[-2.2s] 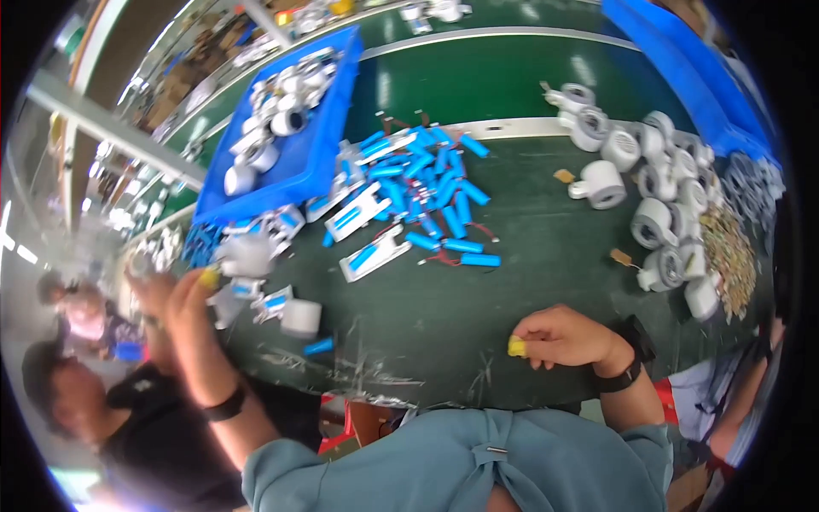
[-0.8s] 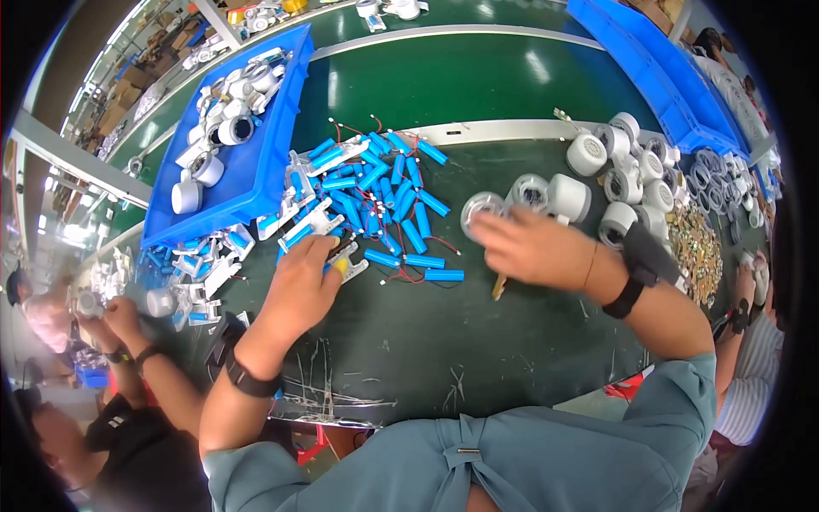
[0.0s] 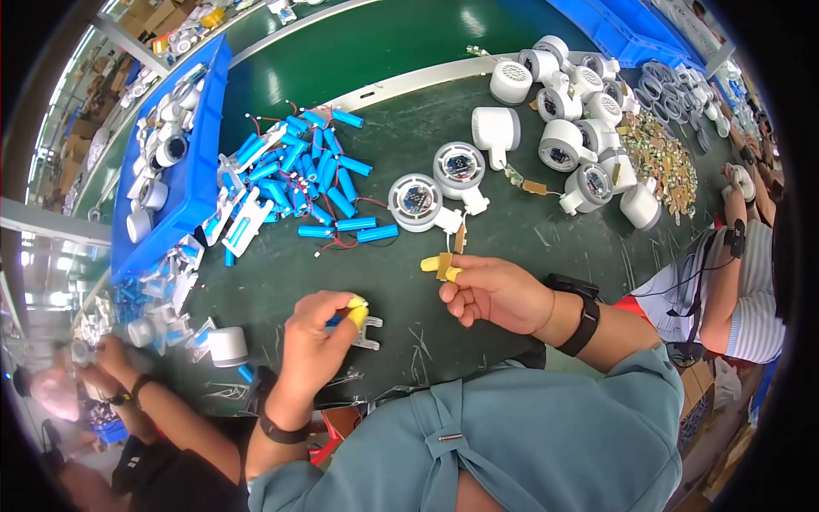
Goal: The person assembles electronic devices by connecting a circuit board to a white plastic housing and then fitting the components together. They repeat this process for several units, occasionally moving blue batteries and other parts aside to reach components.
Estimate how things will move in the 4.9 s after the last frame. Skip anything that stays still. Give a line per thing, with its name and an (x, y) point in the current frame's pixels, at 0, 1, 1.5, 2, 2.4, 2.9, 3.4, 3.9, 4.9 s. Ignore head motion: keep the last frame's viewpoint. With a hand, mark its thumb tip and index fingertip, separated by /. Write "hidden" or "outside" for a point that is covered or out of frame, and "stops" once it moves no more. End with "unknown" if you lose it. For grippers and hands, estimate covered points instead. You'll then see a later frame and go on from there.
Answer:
white fan head with grey rim: (416, 202) (412, 219) (414, 216) (416, 218) (416, 222) (413, 227) (426, 240) (386, 346) (138, 311)
white housing with blue battery: (356, 328) (397, 337) (354, 327) (396, 326) (406, 337) (392, 338) (391, 338) (335, 410) (172, 329)
left hand: (350, 320)/(350, 304) (407, 310)/(410, 301) (415, 321)/(416, 298) (401, 310)/(409, 286) (415, 313)/(412, 293) (397, 312)/(398, 299) (400, 314)/(406, 298) (368, 375)/(376, 356) (211, 359)/(209, 331)
right hand: (454, 277)/(433, 271) (438, 306)/(432, 309) (436, 304)/(438, 302) (425, 312)/(434, 306) (421, 319)/(433, 310) (431, 305)/(433, 275) (434, 271)/(429, 212) (441, 342)/(427, 284) (446, 327)/(422, 307)

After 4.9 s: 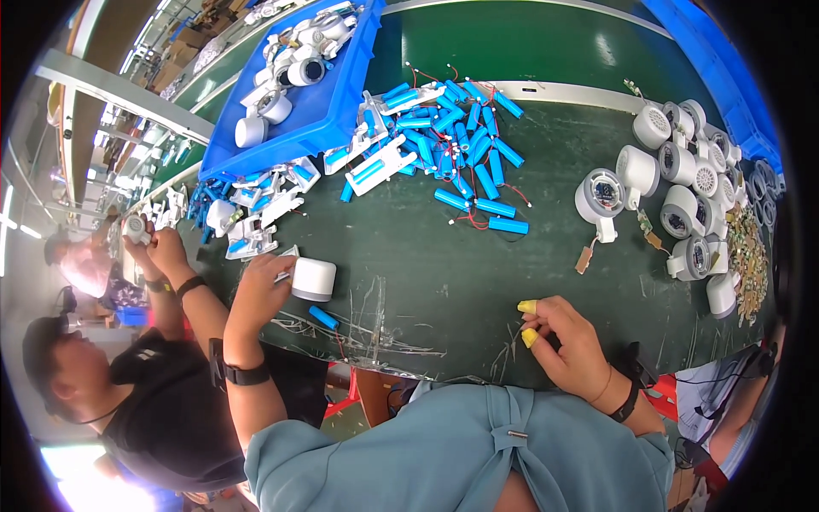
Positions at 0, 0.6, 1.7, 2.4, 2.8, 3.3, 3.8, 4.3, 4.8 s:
white fan head with grey rim: (600, 196) (600, 196) (603, 197) (577, 246) (576, 248) (579, 247) (580, 247) (580, 250) (577, 255)
white housing with blue battery: hidden hidden (431, 275) (487, 317) (520, 332) (533, 328) hidden hidden hidden
white housing with blue battery: (285, 262) (211, 270) hidden hidden hidden hidden hidden hidden hidden
left hand: (282, 285)/(292, 258) (195, 244)/(193, 235) (393, 270)/(414, 253) (467, 302)/(478, 294) (509, 318)/(518, 313) (511, 320)/(525, 309) (511, 324)/(527, 309) (513, 320)/(524, 305) (518, 324)/(520, 306)
right hand: (538, 337)/(527, 309) (537, 339)/(524, 311) (586, 267)/(567, 259) (544, 322)/(538, 328) (539, 327)/(532, 331) (539, 327)/(533, 332) (537, 323)/(535, 323) (525, 331)/(536, 329) (520, 335)/(534, 332)

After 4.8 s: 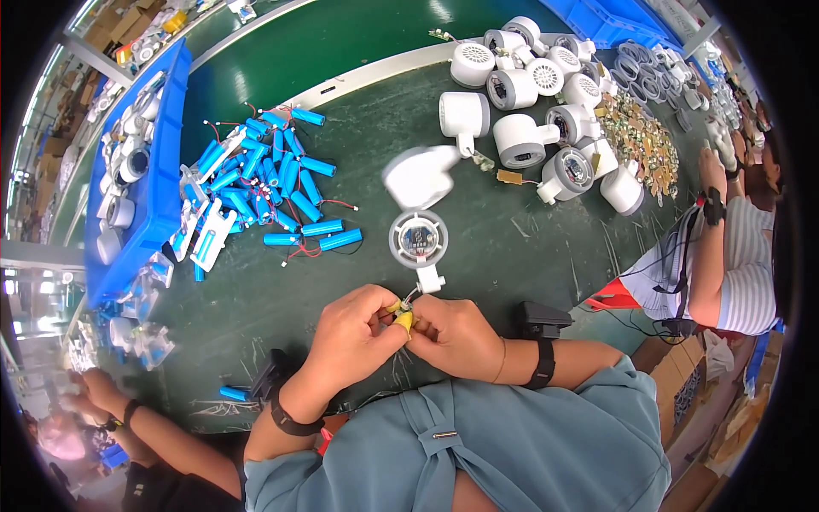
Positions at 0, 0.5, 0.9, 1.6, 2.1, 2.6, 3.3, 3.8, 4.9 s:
white fan head with grey rim: (418, 238) (416, 238) (437, 255) (267, 369) (124, 332) (136, 336) (136, 336) hidden hidden
white fan head with grey rim: (417, 178) (417, 178) (417, 178) (417, 178) (417, 178) (368, 191) (390, 215) (393, 231) (398, 233)
white housing with blue battery: hidden hidden hidden (245, 417) (158, 350) (150, 361) (150, 361) hidden hidden
white housing with blue battery: (212, 238) (212, 238) (212, 238) (212, 238) (212, 238) (212, 238) (219, 240) (359, 336) (330, 316)
left hand: (400, 326)/(393, 308) (395, 326)/(387, 308) (396, 328)/(394, 314) (244, 392)/(248, 378) (131, 336)/(127, 330) (214, 304)/(207, 287) (194, 229)/(188, 211) (345, 327)/(353, 312) (379, 327)/(378, 306)
right hand: (407, 334)/(420, 326) (418, 283)/(420, 229) (434, 288)/(446, 224) (427, 338)/(407, 295) (417, 331)/(393, 299) (340, 244)/(334, 230) (421, 285)/(408, 278) (417, 309)/(392, 287) (411, 322)/(402, 323)

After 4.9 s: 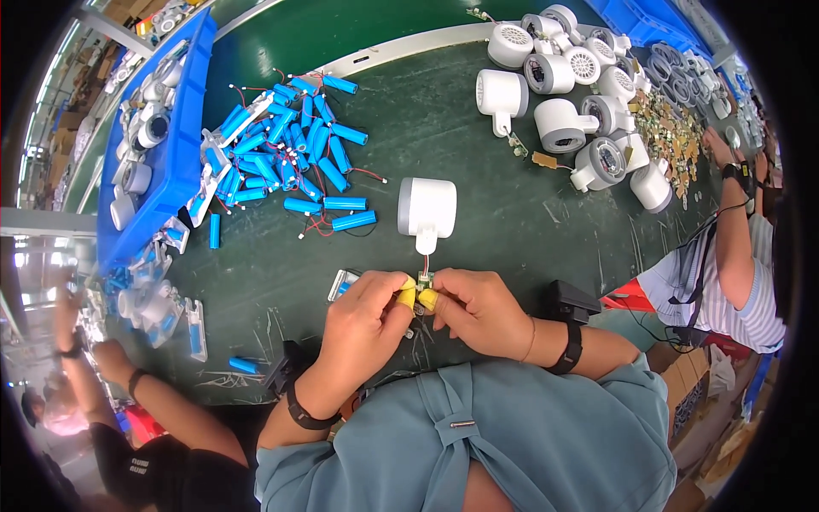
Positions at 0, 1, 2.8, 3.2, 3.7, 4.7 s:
white fan head with grey rim: (427, 207) (424, 209) (468, 241) (474, 266) (132, 327) (142, 312)
white housing with blue battery: (352, 289) (351, 273) (358, 266) (367, 282) (123, 366) hidden
white housing with blue battery: hidden hidden hidden (192, 203) (192, 203) (232, 220)
left hand: (401, 303)/(402, 282) (401, 309)/(401, 276) (420, 311)/(420, 285) (409, 326)/(411, 311) (115, 356)/(109, 345) (231, 231)/(222, 220)
right hand: (435, 301)/(425, 302) (433, 311)/(432, 302) (466, 270)/(453, 201) (475, 300)/(471, 239) (455, 310)/(436, 265) (451, 305)/(431, 273)

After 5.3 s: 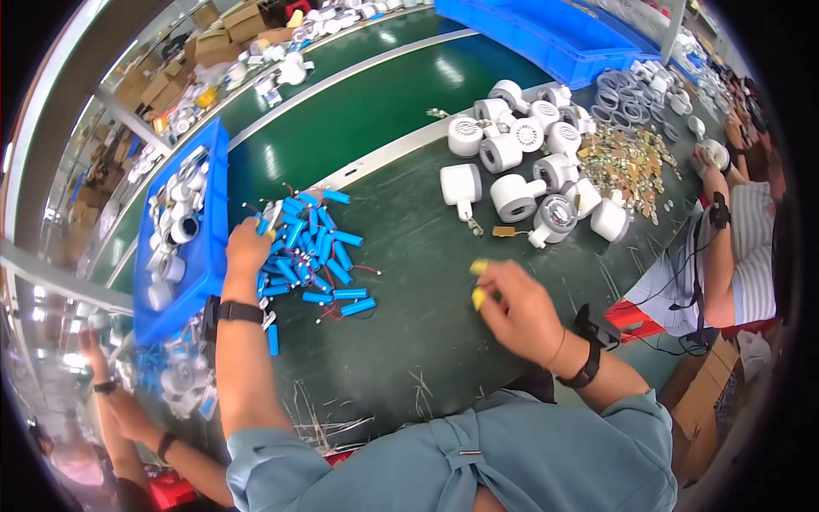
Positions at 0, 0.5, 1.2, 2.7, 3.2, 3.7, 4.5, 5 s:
white fan head with grey rim: (461, 183) (468, 181) (443, 258) (435, 274) (434, 275) (435, 276) (432, 280) (428, 279)
white housing with blue battery: (267, 221) (325, 318) (337, 348) (411, 327) (413, 329) (407, 343) hidden hidden
left hand: (273, 235)/(257, 220) (320, 364)/(323, 343) (325, 343)/(326, 326) (414, 355)/(418, 344) (417, 355)/(421, 343) (410, 357)/(409, 337) (397, 354)/(403, 332) (408, 354)/(404, 338)
right hand: (483, 303)/(480, 272) (483, 238)/(482, 235) (452, 327)/(439, 333) (439, 348)/(440, 351) (438, 349)/(444, 350) (435, 361)/(435, 349) (438, 314)/(447, 258) (441, 312)/(444, 258)

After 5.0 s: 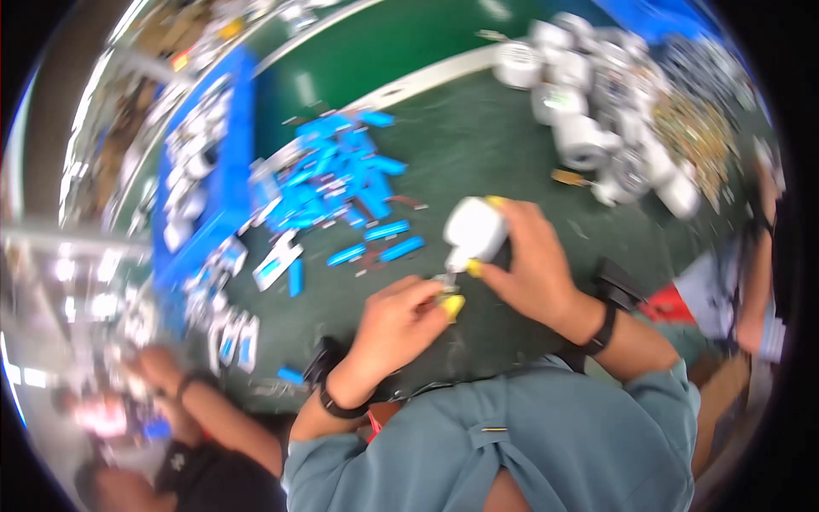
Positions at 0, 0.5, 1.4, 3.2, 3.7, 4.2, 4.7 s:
white fan head with grey rim: (476, 228) (301, 349) hidden hidden hidden hidden hidden
white fan head with grey rim: (517, 64) (517, 64) (517, 64) (486, 204) (484, 223) (483, 231) (484, 231)
white housing with blue battery: (275, 262) (275, 262) (281, 261) (392, 309) (425, 286) (434, 287) (422, 284)
left hand: (444, 310)/(441, 292) (270, 367)/(274, 353) (274, 250)/(269, 235) (399, 320)/(405, 307) (448, 316)/(455, 301) (448, 320)/(455, 310) (454, 317)/(454, 307)
right hand: (485, 264)/(495, 204) (488, 306)/(475, 252) (489, 286)/(477, 250) (490, 288)/(479, 299) (483, 306)/(477, 320) (480, 315)/(472, 323) (480, 311)/(476, 310)

